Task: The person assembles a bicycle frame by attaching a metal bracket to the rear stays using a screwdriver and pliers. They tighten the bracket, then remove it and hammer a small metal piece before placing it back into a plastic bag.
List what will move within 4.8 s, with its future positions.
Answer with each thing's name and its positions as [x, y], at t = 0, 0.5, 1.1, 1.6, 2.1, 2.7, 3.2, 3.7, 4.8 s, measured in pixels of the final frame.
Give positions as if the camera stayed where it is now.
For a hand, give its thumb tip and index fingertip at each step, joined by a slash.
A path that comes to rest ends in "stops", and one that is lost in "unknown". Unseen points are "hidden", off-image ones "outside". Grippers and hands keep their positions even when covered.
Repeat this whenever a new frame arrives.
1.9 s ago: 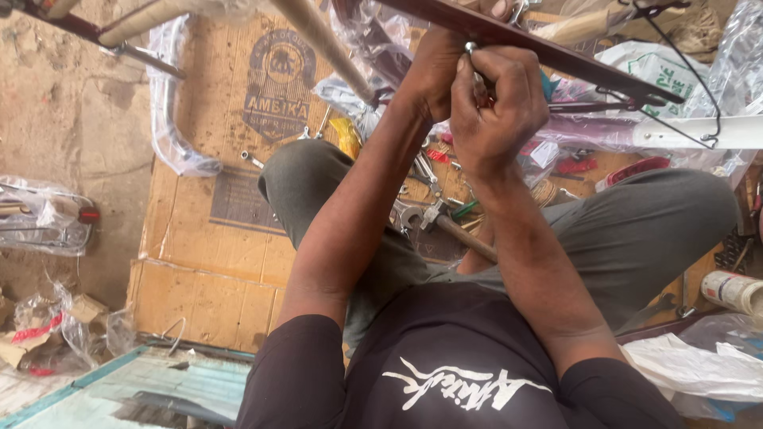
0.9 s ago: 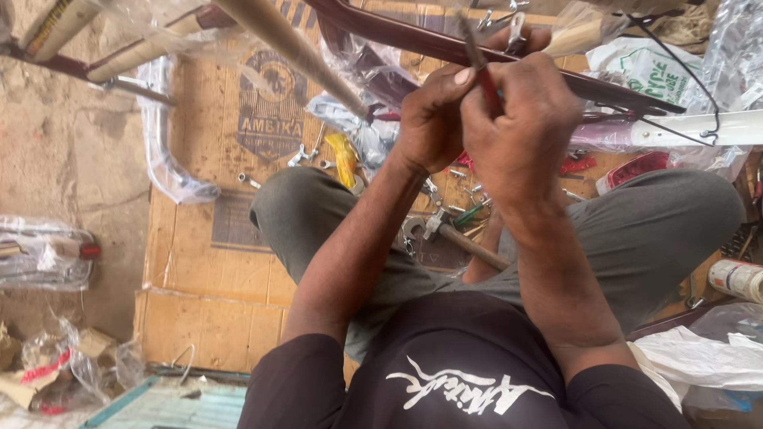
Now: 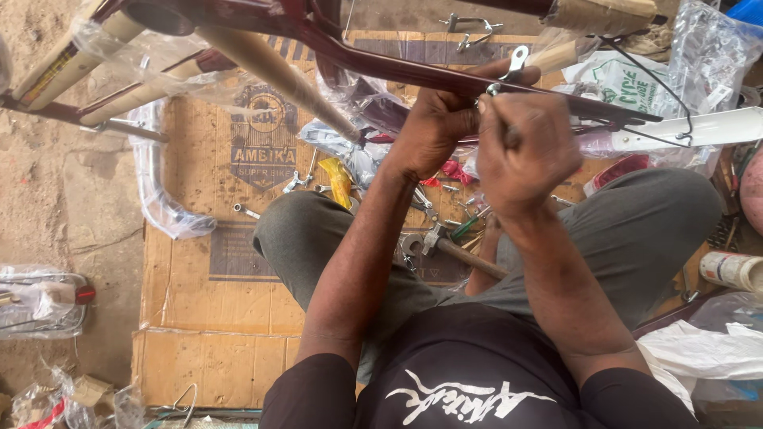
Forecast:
maroon bicycle frame: [292, 57] [300, 50] [291, 47] [279, 33] [283, 33] [281, 30] [279, 31] stops
red-handled screwdriver: [513, 138] [542, 128] [540, 128] [513, 129] [511, 132] [505, 110] [486, 122] [473, 137] [477, 137]
metal clamp bracket with bolt: [508, 72] [499, 79] [467, 67] stops
left hand: [493, 111]/[510, 59] [487, 109]/[499, 67] [457, 100]/[458, 58] [448, 103]/[457, 69] [450, 102]/[455, 70] [442, 105]/[453, 66] [443, 110]/[458, 71] [430, 116]/[457, 73] [433, 118]/[458, 72]
right hand: [485, 95]/[498, 101] [503, 97]/[511, 96] [496, 104]/[498, 93] [468, 101]/[470, 98] [465, 102]/[468, 95] [456, 96]/[466, 86] [469, 90]/[470, 94] [450, 97]/[464, 100] [459, 95]/[470, 104]

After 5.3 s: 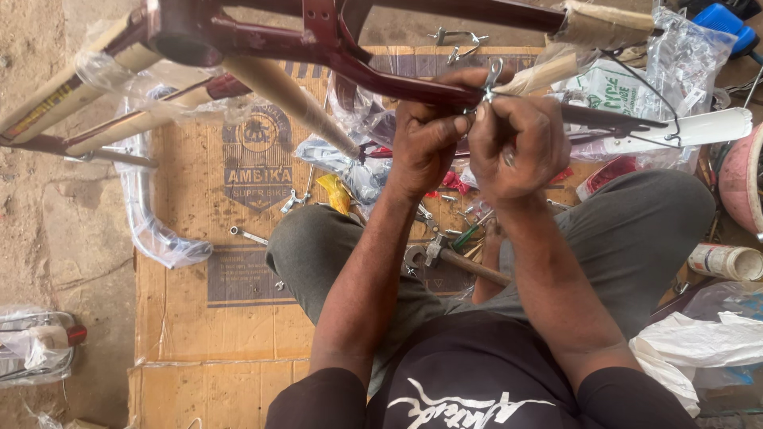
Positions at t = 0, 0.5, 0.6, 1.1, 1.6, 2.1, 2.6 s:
maroon bicycle frame: [300, 52] [285, 64] [278, 64] [265, 57] [263, 53] stops
red-handled screwdriver: [508, 155] [495, 101] [493, 91] [480, 36] [502, 38] [482, 24] hidden
metal clamp bracket with bolt: [491, 81] [477, 42] [474, 34] outside [458, 1] hidden hidden
left hand: [465, 122]/[483, 75] [440, 18]/[442, 34] [436, 30]/[435, 39] [439, 34]/[456, 9] [446, 30]/[458, 3] [444, 19]/outside [441, 18]/outside
right hand: [484, 103]/[495, 106] outside/[487, 23] [469, 3]/[485, 23] outside/[469, 7] [465, 1]/[474, 15] outside/[475, 1] outside/[473, 6]

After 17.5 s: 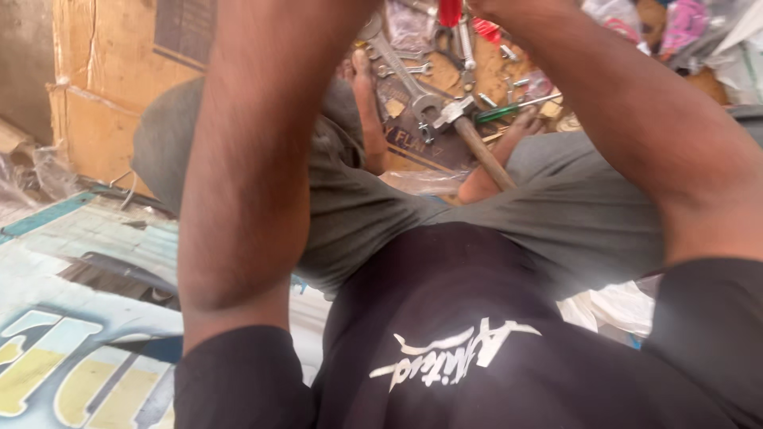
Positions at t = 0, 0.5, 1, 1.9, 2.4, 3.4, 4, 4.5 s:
red-handled screwdriver: hidden [495, 57] [502, 61] [541, 17] [560, 16] [542, 14] [543, 9] [564, 15]
metal clamp bracket with bolt: hidden hidden [483, 22] [488, 15] [491, 14] outside outside outside

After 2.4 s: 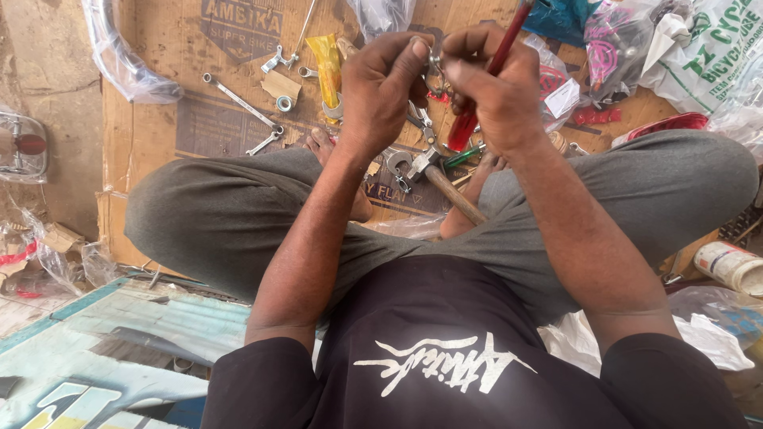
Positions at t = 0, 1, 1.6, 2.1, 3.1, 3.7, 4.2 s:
metal clamp bracket with bolt: [435, 69] [423, 58] [415, 43] [415, 45] [414, 54] stops
left hand: [422, 47]/[430, 44] [405, 32]/[418, 30] [422, 43]/[420, 25] [422, 52]/[420, 30] [420, 56]/[422, 42] [421, 58]/[422, 43] [419, 61]/[419, 48]

